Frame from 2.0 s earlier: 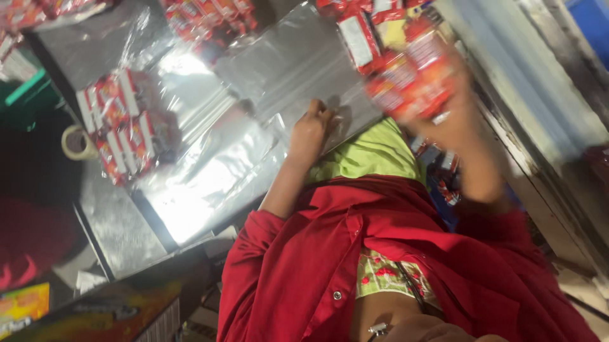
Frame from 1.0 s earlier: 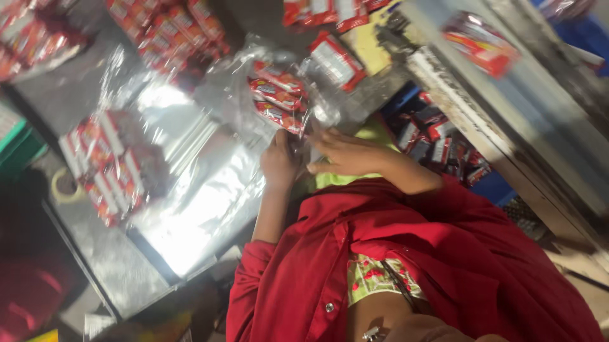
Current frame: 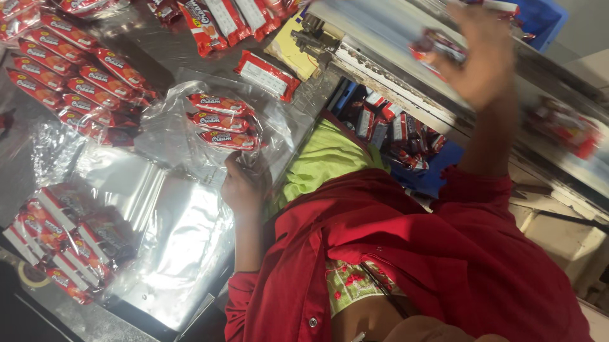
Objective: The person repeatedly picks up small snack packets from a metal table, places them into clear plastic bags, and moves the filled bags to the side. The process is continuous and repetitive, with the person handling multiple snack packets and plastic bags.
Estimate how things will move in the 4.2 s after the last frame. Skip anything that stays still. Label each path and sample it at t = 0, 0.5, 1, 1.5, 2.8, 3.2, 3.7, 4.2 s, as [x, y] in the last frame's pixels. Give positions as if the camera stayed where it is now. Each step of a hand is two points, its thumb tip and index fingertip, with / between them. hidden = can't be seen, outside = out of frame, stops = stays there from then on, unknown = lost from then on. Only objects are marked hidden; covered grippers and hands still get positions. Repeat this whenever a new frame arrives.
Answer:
clear plastic bag: [226, 123] [214, 128] [211, 113] [212, 123] [197, 121] [201, 118] [210, 107] [198, 111]
bunch of red snack packets: [223, 122] [211, 137] [180, 103] [201, 103] [165, 106] [171, 104] [167, 105] [146, 122]
bunch of red snack packets: [440, 52] [330, 111] [162, 145] [180, 143] [152, 151] [157, 147] [149, 150] [121, 170]
bunch of red snack packets: hidden hidden hidden [402, 19] [222, 131] [225, 130] [222, 128] [201, 145]
bunch of red snack packets: hidden hidden hidden hidden hidden [348, 19] [265, 175] [232, 182]
left hand: [258, 161]/[239, 155] [240, 165]/[234, 166] [242, 168]/[240, 164] [249, 161]/[245, 158] [247, 156]/[229, 157] [249, 157]/[234, 161] [224, 155]/[227, 157] [203, 166]/[207, 163]
right hand: [421, 58]/[437, 10] [372, 123]/[361, 89] [245, 171]/[227, 145] [396, 42]/outside [299, 102]/[296, 95] [340, 21]/outside [282, 175]/[270, 146] [254, 189]/[248, 153]

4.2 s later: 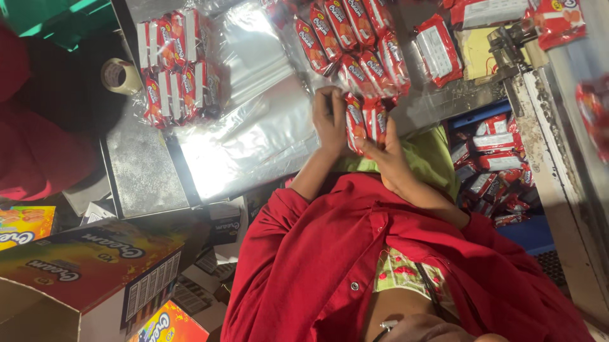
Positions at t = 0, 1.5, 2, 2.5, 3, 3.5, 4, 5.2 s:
clear plastic bag: [350, 49] hidden outside stops
clear plastic bag: hidden [345, 66] [361, 64] [371, 56] [374, 60] [353, 85] [371, 78] [374, 60]
bunch of red snack packets: [357, 19] hidden outside stops
bunch of red snack packets: [317, 40] hidden outside stops
bunch of red snack packets: [375, 72] hidden outside stops
bunch of red snack packets: [364, 122] hidden outside stops
bunch of red snack packets: hidden hidden hidden hidden outside [379, 110] [389, 84] [379, 61]
left hand: [338, 93]/[341, 93] [361, 141]/[359, 121] [351, 139]/[353, 127] [371, 117]/[358, 114] [359, 117]/[362, 103] [342, 122]/[343, 110] [325, 111]/[320, 107] [353, 101]/[352, 110]
right hand: [359, 143]/[376, 112] outside [578, 123]/outside [522, 31]/[540, 27] [578, 85]/outside [379, 146]/[384, 115] [378, 102]/[395, 62] [416, 153]/[406, 125]

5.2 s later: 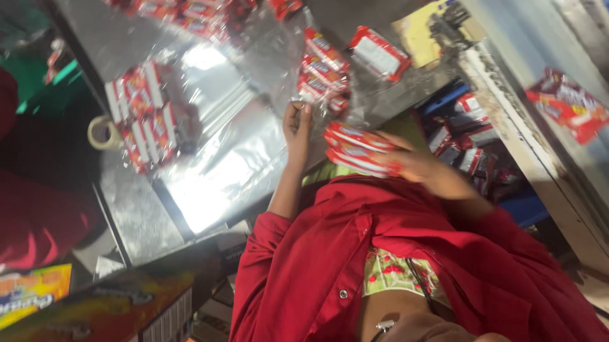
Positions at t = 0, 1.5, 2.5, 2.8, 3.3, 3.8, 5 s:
clear plastic bag: [319, 71] [330, 59] [274, 58] [283, 54] [329, 46] [357, 35] [267, 29]
bunch of red snack packets: [324, 71] [311, 48] [286, 41] [292, 42] [314, 18] [318, 23] hidden
bunch of red snack packets: [362, 150] [286, 86] [269, 80] [275, 82] [292, 56] [290, 54] hidden
bunch of red snack packets: hidden [478, 5] [363, 91] [338, 101] [351, 70] [352, 73] hidden
bunch of red snack packets: hidden hidden hidden hidden hidden outside [263, 43]
left hand: [308, 114]/[310, 122] [335, 119]/[331, 117] [277, 89]/[290, 89] [295, 90]/[303, 87] [350, 111]/[332, 88] [350, 106]/[332, 105] [254, 166]/[245, 154]
right hand: [378, 152]/[364, 125] [480, 33]/[511, 0] [368, 106]/[373, 72] [345, 113]/[357, 77] [349, 85]/[361, 65] [492, 5]/outside [289, 37]/[307, 13]

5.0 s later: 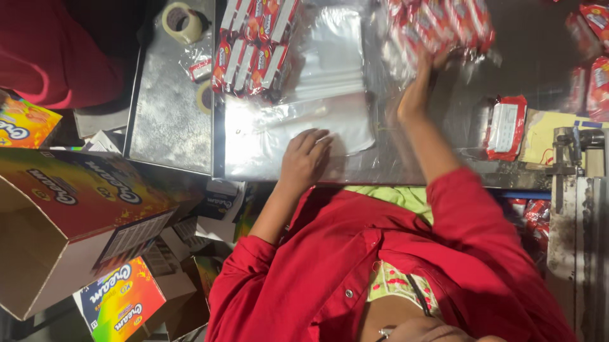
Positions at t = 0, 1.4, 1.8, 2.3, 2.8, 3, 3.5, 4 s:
clear plastic bag: [438, 33] hidden outside stops
clear plastic bag: [328, 85] [342, 72] [379, 87] [410, 81] [434, 73] [454, 73] [467, 80] [454, 85]
bunch of red snack packets: [414, 40] hidden outside stops
bunch of red snack packets: hidden hidden hidden [575, 109] [482, 132] [490, 146] [583, 192] [520, 161]
left hand: [329, 143]/[331, 129] [344, 133]/[333, 118] [369, 136]/[365, 127] [398, 130]/[410, 121] [419, 139]/[424, 133] [425, 140]/[434, 134] [431, 136]/[436, 130] [417, 150]/[427, 144]
right hand: [430, 48]/[456, 36] [409, 134]/[408, 111] outside [547, 140]/[599, 108] [479, 150]/[518, 120] [480, 165]/[518, 141] [564, 209]/outside [488, 190]/[562, 157]

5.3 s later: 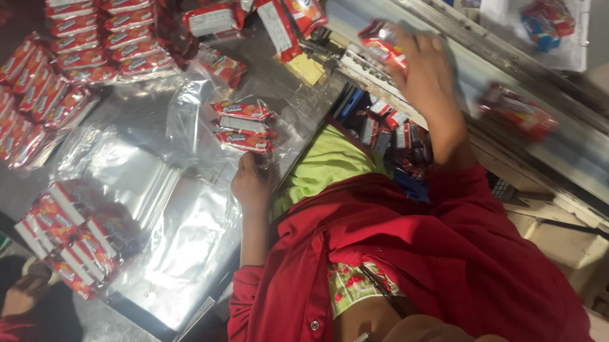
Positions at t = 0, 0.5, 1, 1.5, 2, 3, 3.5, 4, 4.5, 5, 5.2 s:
clear plastic bag: [224, 119] [222, 126] [227, 122] [219, 126] [220, 126] [211, 120] [211, 113] [218, 117] [184, 116] [87, 127] [87, 127]
bunch of red snack packets: [244, 127] [241, 129] [206, 101] [207, 105] [206, 104] [194, 98] [190, 97] [195, 98] [139, 98] [41, 104] [41, 104]
bunch of red snack packets: [385, 46] [316, 156] [199, 136] [197, 146] [194, 143] [192, 139] [183, 134] [191, 139] [154, 138] [45, 140] [45, 140]
bunch of red snack packets: hidden hidden hidden [379, 52] [449, 39] [240, 128] [243, 119] [251, 120] [199, 97] [101, 103] [101, 103]
bunch of red snack packets: hidden hidden hidden hidden hidden hidden hidden [324, 105] [215, 140] [110, 141] [110, 141]
left hand: [272, 162]/[257, 160] [243, 157]/[243, 158] [255, 161]/[248, 157] [257, 155]/[254, 151] [258, 156]/[254, 152] [264, 158]/[263, 156] [260, 152]/[243, 154] [251, 153]/[246, 154] [246, 174]/[233, 167] [255, 195]/[250, 180] [252, 193]/[241, 181]
right hand: [394, 62]/[410, 20] [342, 171]/[316, 138] [257, 181]/[249, 154] [382, 76]/[389, 33] [425, 67]/[439, 22] [260, 144]/[256, 109] [307, 23]/[319, 11] [343, 132]/[323, 91] [234, 143]/[236, 109] [250, 31]/[261, 18] [318, 12]/outside

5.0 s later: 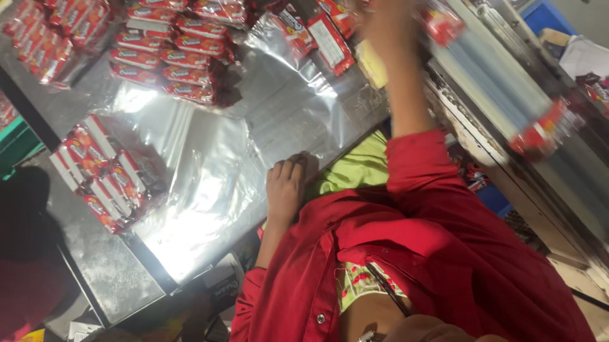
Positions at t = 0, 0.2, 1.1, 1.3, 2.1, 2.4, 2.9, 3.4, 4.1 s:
clear plastic bag: [290, 95] [280, 93] [284, 94] [276, 91] [294, 113] [287, 106] [299, 105] [300, 115] [277, 109]
bunch of red snack packets: hidden [417, 10] [437, 30] [354, 90] [310, 111] [294, 106] [308, 103] [295, 87] [272, 89]
bunch of red snack packets: hidden hidden hidden hidden hidden hidden [454, 38] [290, 125] [247, 119]
left hand: [302, 173]/[302, 158] [299, 171]/[291, 157] [312, 139]/[301, 146] [308, 142]/[305, 132] [287, 156]/[284, 153] [309, 155]/[292, 141] [313, 155]/[304, 142] [330, 173]/[327, 164] [305, 152]/[300, 146]
right hand: [345, 16]/[358, 7] [416, 15]/[437, 5] [430, 72]/[457, 15] [359, 132]/[377, 71] [313, 123]/[315, 106] [335, 158]/[335, 139] [448, 66]/[464, 23] [306, 139]/[308, 114] [474, 90]/[500, 48]

